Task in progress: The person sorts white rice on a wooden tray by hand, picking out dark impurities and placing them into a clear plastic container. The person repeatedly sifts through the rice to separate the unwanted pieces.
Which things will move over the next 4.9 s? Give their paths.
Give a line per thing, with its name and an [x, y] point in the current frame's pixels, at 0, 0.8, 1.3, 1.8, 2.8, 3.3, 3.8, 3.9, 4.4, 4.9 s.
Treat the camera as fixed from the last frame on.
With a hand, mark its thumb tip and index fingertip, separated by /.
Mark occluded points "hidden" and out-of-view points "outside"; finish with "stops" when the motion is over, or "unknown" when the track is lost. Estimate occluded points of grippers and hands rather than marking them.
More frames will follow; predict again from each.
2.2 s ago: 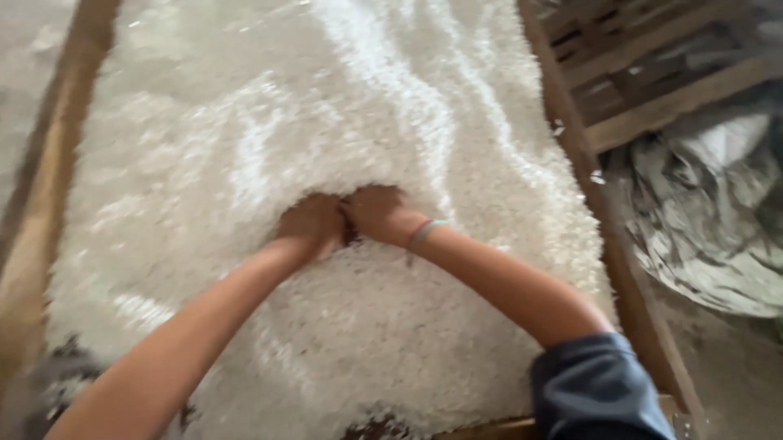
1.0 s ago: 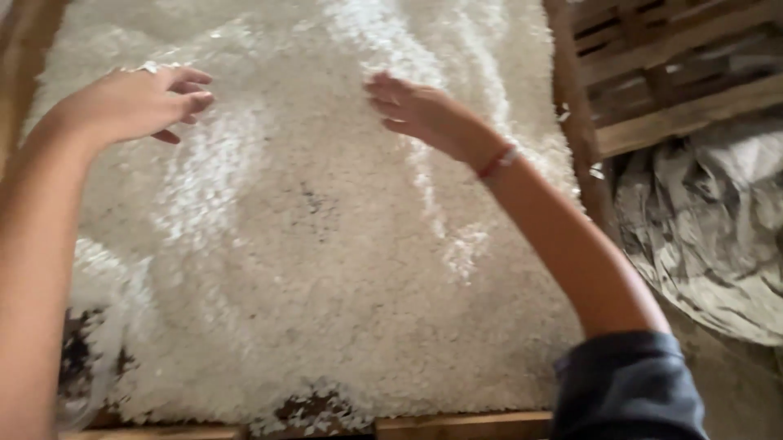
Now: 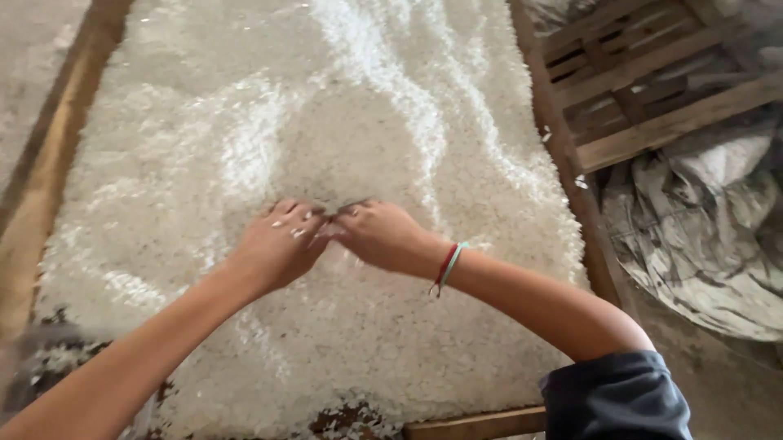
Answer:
white rice: [324, 202] [330, 195] [331, 197] [306, 208] [315, 207] [333, 191] [327, 193] [324, 193] [319, 191] [320, 203]
left hand: [326, 237]/[324, 222] [325, 183]/[315, 175] [253, 127]/[280, 120] [229, 107]/[246, 109] [304, 230]/[309, 212] [319, 166]/[316, 174] [265, 103]/[267, 107] [254, 89]/[258, 92] [284, 111]/[302, 82] [321, 205]/[322, 179]
right hand: [337, 237]/[343, 237] [340, 186]/[340, 182] [389, 120]/[376, 120] [388, 109]/[366, 104] [347, 230]/[332, 207] [333, 172]/[354, 169] [401, 118]/[404, 121] [399, 120]/[385, 110] [324, 113]/[315, 94] [339, 200]/[337, 187]

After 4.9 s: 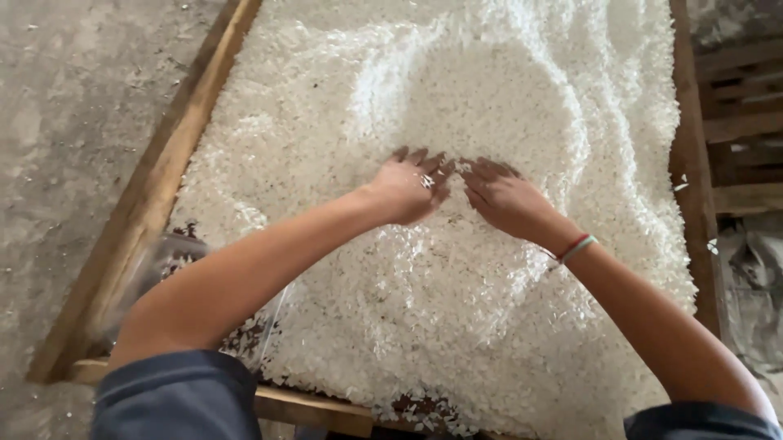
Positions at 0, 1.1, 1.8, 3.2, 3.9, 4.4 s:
white rice: [447, 189] [460, 211] stops
left hand: [446, 191]/[449, 165] [320, 90]/[318, 80] [349, 144]/[337, 159] [279, 139]/[289, 147] [516, 328]/[519, 337] [531, 342]/[546, 341]
right hand: [464, 192]/[459, 177] [577, 269]/[564, 239] [561, 290]/[536, 269] [544, 305]/[511, 299] [542, 300]/[476, 304] [546, 303]/[507, 318]

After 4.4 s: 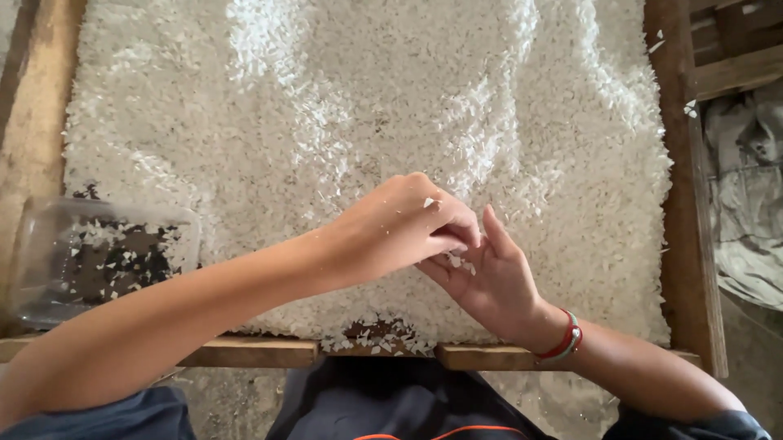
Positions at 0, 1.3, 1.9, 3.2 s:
left hand: [460, 245]/[479, 241] [415, 243]/[426, 256] [424, 256]/[431, 253] [141, 216]/[126, 211]
right hand: [487, 203]/[444, 226] [510, 203]/[419, 201] [489, 210]/[420, 230] [476, 214]/[456, 193]

